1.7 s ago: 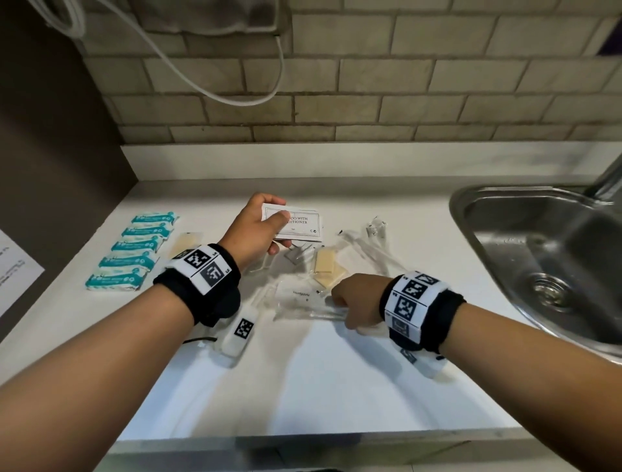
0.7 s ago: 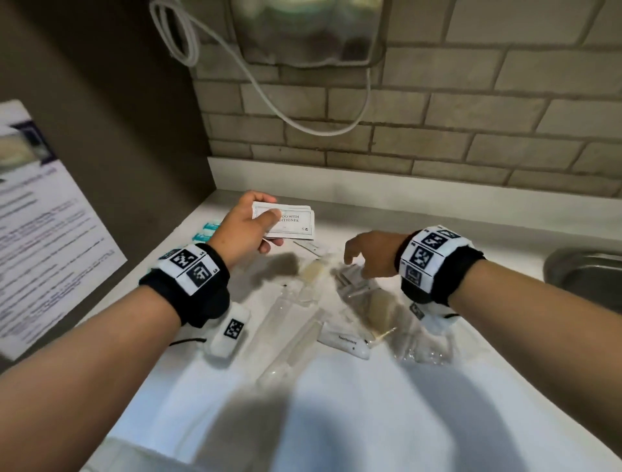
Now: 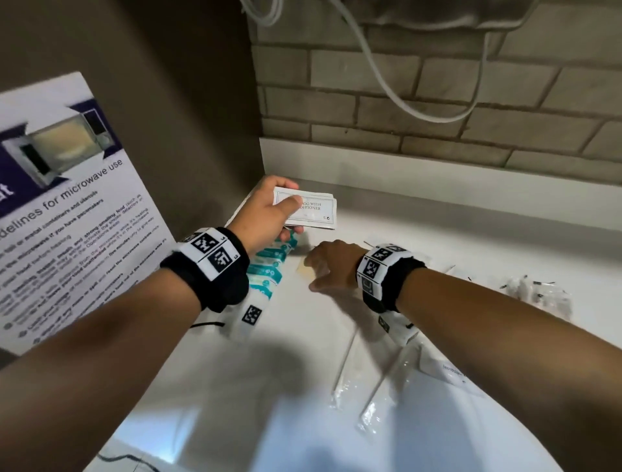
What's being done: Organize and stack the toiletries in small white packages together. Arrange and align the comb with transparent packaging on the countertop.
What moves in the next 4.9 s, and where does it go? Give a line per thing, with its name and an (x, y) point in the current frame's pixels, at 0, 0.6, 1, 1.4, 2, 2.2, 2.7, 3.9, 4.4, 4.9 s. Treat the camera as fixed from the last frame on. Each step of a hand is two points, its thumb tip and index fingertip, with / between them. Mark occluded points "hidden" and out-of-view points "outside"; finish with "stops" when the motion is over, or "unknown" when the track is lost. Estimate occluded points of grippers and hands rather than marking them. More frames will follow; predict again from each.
stack of white shampoo sachets: (306, 208) (358, 215) (359, 223) (354, 249) (353, 273) (351, 274) (351, 267) (346, 241) stops
wrapped beige soap bar: (307, 270) (390, 287) (413, 305) (413, 305) (413, 305) (413, 305) (413, 305) (413, 305) (413, 305) (439, 322)
left hand: (298, 197)/(296, 189) (352, 202)/(351, 193) (353, 211)/(352, 202) (354, 242)/(353, 235) (336, 276)/(340, 263) (332, 270)/(336, 261) (337, 261)/(334, 249) (332, 234)/(319, 231) (335, 228)/(325, 220) (447, 330)/(443, 294)
right hand: (311, 289)/(307, 262) (398, 314)/(394, 291) (387, 281)/(395, 250) (361, 269)/(367, 252) (360, 280)/(366, 273) (367, 280)/(370, 276) (369, 278)/(371, 263) (362, 246)/(366, 250) (375, 245)/(381, 233) (470, 346)/(452, 306)

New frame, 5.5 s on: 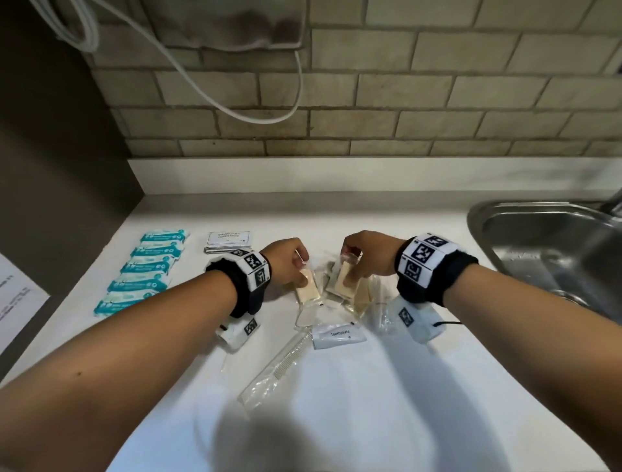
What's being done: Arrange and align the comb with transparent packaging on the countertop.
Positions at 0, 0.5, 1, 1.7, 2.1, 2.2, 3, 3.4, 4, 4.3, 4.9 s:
wrapped beige soap bar: (307, 287) (293, 289) (292, 292) (290, 270) (261, 257) (254, 251) (192, 309) (198, 310) (194, 310) (198, 310) (196, 304)
wrapped beige soap bars: (347, 279) (354, 299) (359, 300) (353, 305) (275, 243) (269, 238) (200, 299) stops
left hand: (304, 284)/(306, 264) (294, 284)/(302, 267) (296, 289)/(294, 268) (283, 261)/(297, 247) (253, 235)/(269, 241) (239, 212)/(267, 236) (191, 316)/(186, 299) (189, 318)/(191, 299) (197, 321)/(192, 298) (191, 317)/(191, 301) (191, 309)/(192, 291)
right hand: (347, 283)/(346, 262) (356, 302)/(359, 282) (360, 304)/(367, 294) (364, 313)/(357, 296) (281, 254)/(285, 232) (270, 250)/(277, 226) (201, 312)/(200, 290) (208, 313)/(207, 299) (203, 326)/(205, 300) (208, 316)/(207, 298) (210, 310)/(218, 290)

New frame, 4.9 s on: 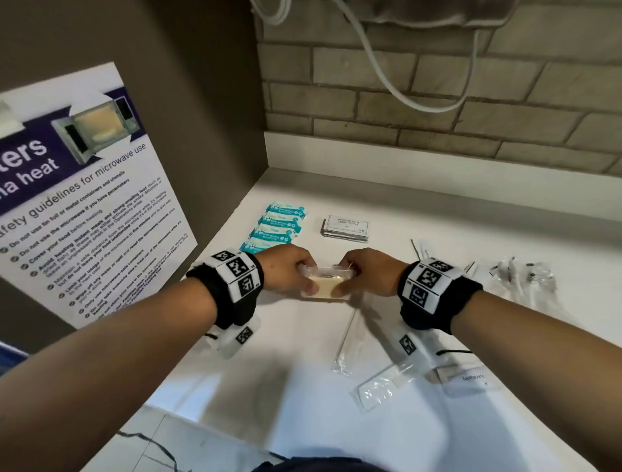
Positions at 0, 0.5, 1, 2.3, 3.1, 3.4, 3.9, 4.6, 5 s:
wrapped beige soap bar: (325, 286) (340, 254) (338, 256) hidden hidden hidden (339, 255) stops
wrapped beige soap bars: (325, 282) (340, 250) (338, 252) hidden hidden hidden (340, 251) stops
white toothpaste sachet: (423, 250) (423, 250) (423, 250) (421, 268) (458, 250) (455, 266) (452, 267) (436, 260) (441, 255)
white toothpaste sachet: hidden hidden hidden (461, 277) (478, 239) (489, 243) (476, 237) (489, 247) (473, 267)
left hand: (317, 289)/(316, 271) (334, 251)/(323, 235) (334, 251)/(321, 240) (442, 269)/(430, 237) (478, 239)/(496, 244) (460, 261)/(482, 262) (443, 268)/(455, 255) (445, 265)/(448, 249) (461, 271)/(465, 252)
right hand: (333, 294)/(340, 277) (347, 258)/(363, 248) (342, 257)/(355, 260) (455, 284)/(476, 287) (503, 268)/(501, 266) (506, 268)/(505, 247) (501, 243)/(492, 242) (503, 251)/(498, 222) (487, 253)/(476, 242)

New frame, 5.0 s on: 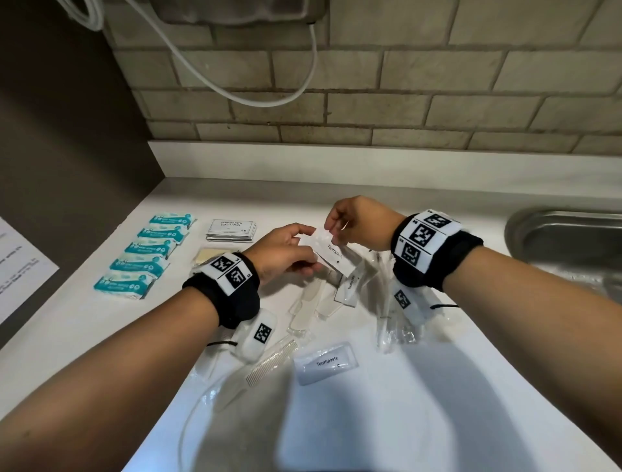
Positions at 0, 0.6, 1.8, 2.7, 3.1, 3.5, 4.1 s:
white toothpaste sachet: (326, 363) (326, 363) (326, 363) (289, 307) (232, 281) (183, 299) (195, 302)
white toothpaste sachet: (309, 245) (303, 232) (276, 251) (274, 320) (223, 293) (170, 306) (182, 306)
white toothpaste sachet: (333, 253) (305, 231) (276, 251) (276, 317) (224, 291) (169, 305) (181, 305)
white toothpaste sachet: (349, 288) (347, 293) (322, 327) (285, 317) (225, 288) (169, 303) (181, 304)
left hand: (317, 258)/(321, 240) (304, 228)/(306, 215) (273, 246)/(274, 234) (270, 292)/(281, 298) (230, 277)/(235, 269) (173, 300)/(170, 297) (178, 310)/(181, 299)
right hand: (337, 238)/(328, 229) (358, 286)/(336, 284) (337, 326)/(337, 313) (303, 329)/(306, 309) (223, 300)/(235, 257) (190, 306)/(191, 298) (184, 313)/(197, 305)

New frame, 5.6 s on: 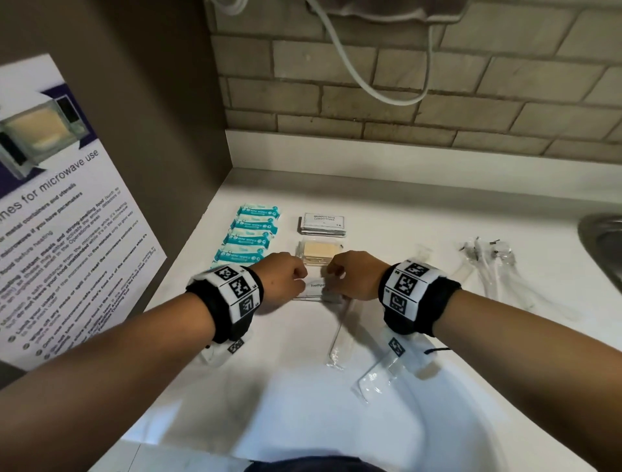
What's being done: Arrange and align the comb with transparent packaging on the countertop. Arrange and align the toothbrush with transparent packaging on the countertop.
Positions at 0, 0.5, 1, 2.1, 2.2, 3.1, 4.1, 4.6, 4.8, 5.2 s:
comb in clear wrapper: (344, 336) (344, 336) (344, 336) (364, 308) (366, 310) (367, 282) (370, 266) (368, 259) stops
comb in clear wrapper: (386, 372) (386, 372) (386, 372) (386, 372) (386, 372) (386, 372) (386, 372) (393, 361) (391, 353) (437, 288)
comb in clear wrapper: (421, 257) hidden hidden (419, 280) (418, 278) (404, 275) (409, 272) (409, 263) stops
comb in clear wrapper: (463, 272) (463, 272) (463, 272) hidden hidden hidden hidden (449, 299) (456, 292) (465, 274)
left hand: (303, 281)/(305, 273) (307, 299)/(310, 274) (311, 296)/(310, 271) (370, 325)/(351, 317) (373, 326)/(356, 318) (384, 264)/(374, 253) (408, 301)/(389, 271) (429, 352)/(408, 329) (424, 351)/(412, 330) (449, 257)/(434, 266)
right hand: (327, 284)/(329, 276) (321, 300)/(327, 282) (325, 296)/(332, 283) (425, 285)/(437, 286) (428, 285)/(438, 284) (409, 281)/(413, 282) (423, 275)/(421, 255) (453, 284)/(456, 292) (453, 306)/(465, 285) (467, 298)/(475, 273)

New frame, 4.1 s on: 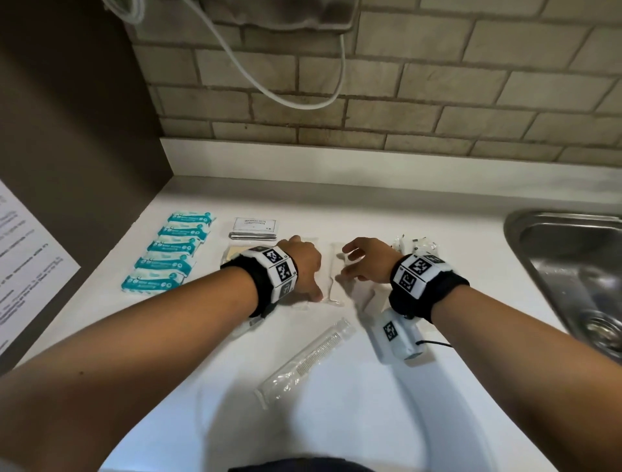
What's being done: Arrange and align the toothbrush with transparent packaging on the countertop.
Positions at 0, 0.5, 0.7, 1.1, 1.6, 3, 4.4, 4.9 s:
comb in clear wrapper: (299, 268) (298, 261) (298, 261) (298, 261) (298, 261) (298, 261) (285, 267) (285, 271)
comb in clear wrapper: (305, 362) (305, 360) (307, 353) (344, 285) (347, 262) (365, 273) (357, 268) (357, 268)
comb in clear wrapper: (337, 272) (338, 263) (338, 263) (338, 263) (338, 263) (338, 263) (307, 272) (305, 276)
comb in clear wrapper: hidden (370, 299) (375, 292) (382, 273) (376, 269) (389, 268) (379, 265) (379, 265)
left hand: (326, 301)/(314, 272) (339, 350)/(317, 328) (335, 349)/(328, 329) (357, 255)/(341, 264) (363, 230)/(349, 240) (373, 298)/(360, 290) (290, 300)/(267, 283) (291, 307)/(277, 284)
right hand: (341, 274)/(345, 254) (369, 282)/(376, 289) (368, 303)/(384, 282) (378, 294)/(390, 270) (375, 289)/(383, 269) (392, 298)/(383, 291) (309, 292)/(309, 286) (308, 298)/(309, 277)

